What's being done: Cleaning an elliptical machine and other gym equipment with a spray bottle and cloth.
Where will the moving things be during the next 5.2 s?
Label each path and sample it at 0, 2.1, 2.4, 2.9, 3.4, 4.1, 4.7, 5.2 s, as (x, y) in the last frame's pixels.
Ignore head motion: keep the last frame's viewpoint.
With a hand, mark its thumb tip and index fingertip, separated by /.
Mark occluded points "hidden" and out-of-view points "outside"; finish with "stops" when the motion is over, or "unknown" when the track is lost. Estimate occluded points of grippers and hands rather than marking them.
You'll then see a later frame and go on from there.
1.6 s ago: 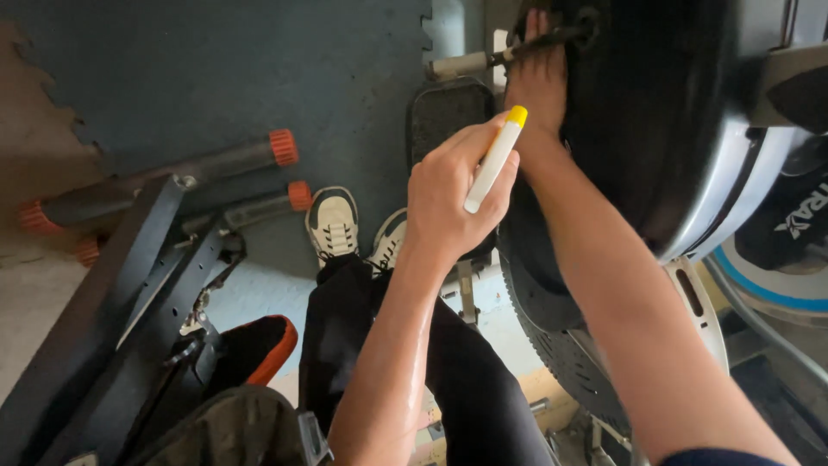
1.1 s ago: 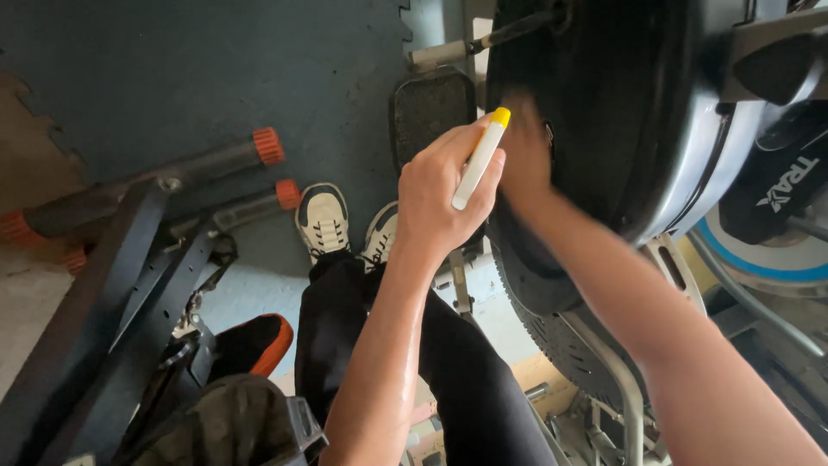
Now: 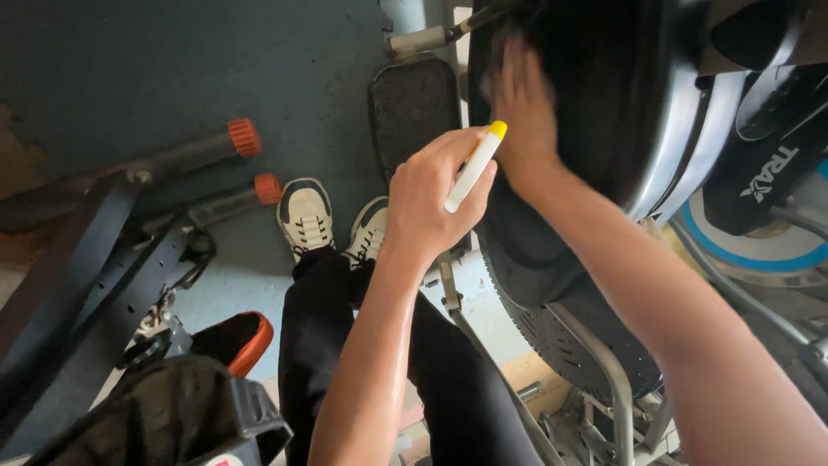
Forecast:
white spray bottle with yellow nozzle: (474, 168) (444, 86) (406, 65) (386, 40) (381, 29) (389, 29) (424, 111) (425, 199)
gray cleaning cloth: (495, 67) hidden hidden hidden hidden outside (399, 36) (388, 47)
left hand: (489, 159)/(487, 133) (459, 74)/(449, 49) (421, 50)/(411, 64) (404, 20)/outside (401, 2)/outside outside (443, 87)/(425, 69) (438, 183)/(425, 166)

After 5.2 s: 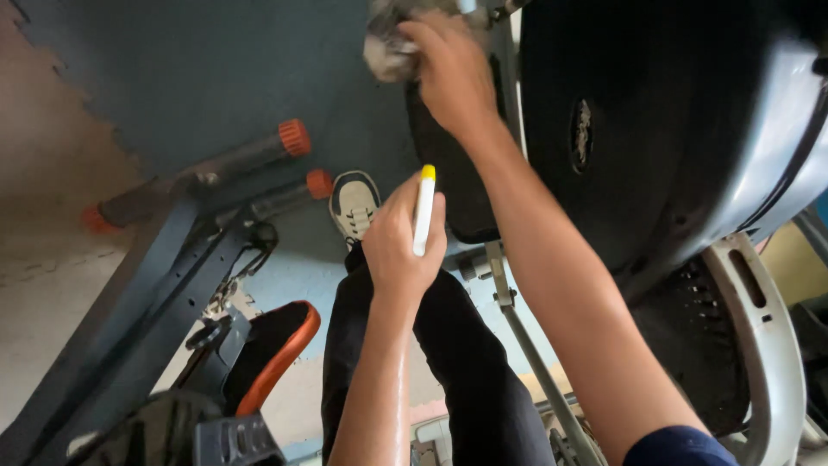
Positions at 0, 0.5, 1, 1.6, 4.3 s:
white spray bottle with yellow nozzle: (423, 212) (440, 223) (449, 282) (439, 312) (415, 272)
gray cleaning cloth: (399, 41) (535, 139) (543, 191) (546, 241) hidden
left hand: (437, 196)/(424, 176) (447, 208)/(439, 218) (463, 269)/(454, 273) (458, 311)/(449, 298) (429, 253)/(417, 230)
right hand: (428, 56)/(414, 33) (547, 152)/(560, 128) (553, 205)/(566, 182) (550, 254)/(567, 238) (423, 87)/(434, 95)

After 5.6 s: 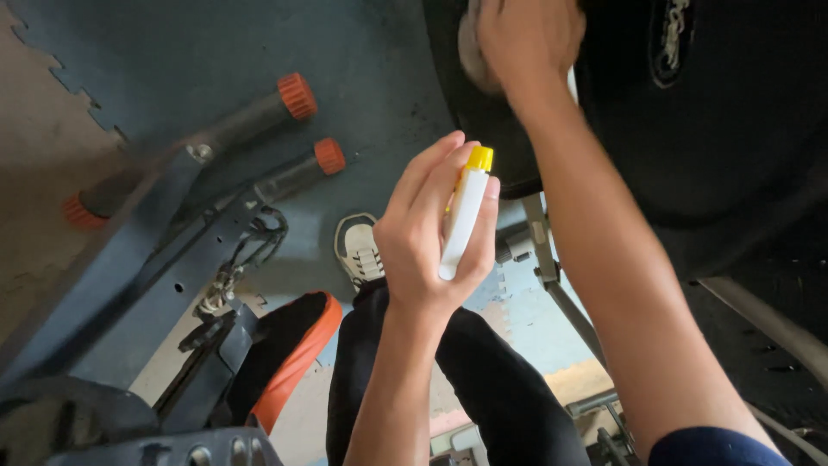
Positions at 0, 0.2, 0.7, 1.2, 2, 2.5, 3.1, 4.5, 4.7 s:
white spray bottle with yellow nozzle: (464, 214) (468, 215) (471, 222) (478, 224) (475, 228) (471, 221) (481, 216) (468, 226) (451, 234)
gray cleaning cloth: (476, 49) (490, 38) hidden hidden (457, 55) (478, 58) (444, 50) (457, 116) (476, 153)
left hand: (488, 180)/(469, 147) (492, 183)/(473, 148) (496, 190)/(477, 156) (500, 193)/(485, 159) (496, 198)/(476, 166) (493, 190)/(472, 160) (501, 186)/(486, 157) (490, 196)/(473, 176) (474, 204)/(454, 181)
right hand: outside/(507, 19) (503, 31)/(530, 12) unknown

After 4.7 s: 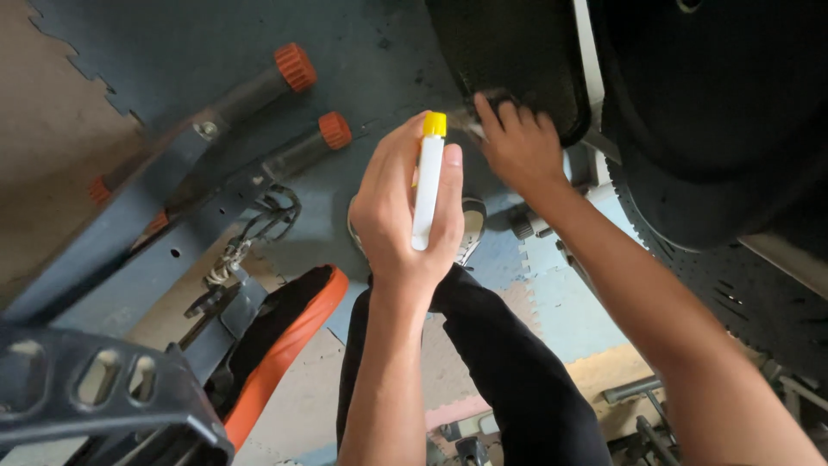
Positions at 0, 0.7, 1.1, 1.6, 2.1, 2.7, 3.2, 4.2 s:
white spray bottle with yellow nozzle: (427, 183) (425, 194) (418, 201) (418, 205) (434, 213) (448, 223) (457, 222) (488, 228)
gray cleaning cloth: (479, 114) (435, 67) (462, 108) (484, 125) (470, 117) (530, 144) (517, 144) hidden
left hand: (449, 147)/(427, 123) (444, 161)/(424, 138) (439, 165)/(419, 140) (439, 170)/(422, 148) (456, 185)/(440, 163) (471, 191)/(458, 166) (478, 193)/(465, 171) (508, 200)/(495, 178)
right hand: (479, 138)/(477, 90) (454, 88)/(444, 44) (474, 128)/(460, 87) (488, 155)/(490, 109) (483, 136)/(484, 109) (549, 143)/(552, 133) (536, 151)/(537, 141) unknown

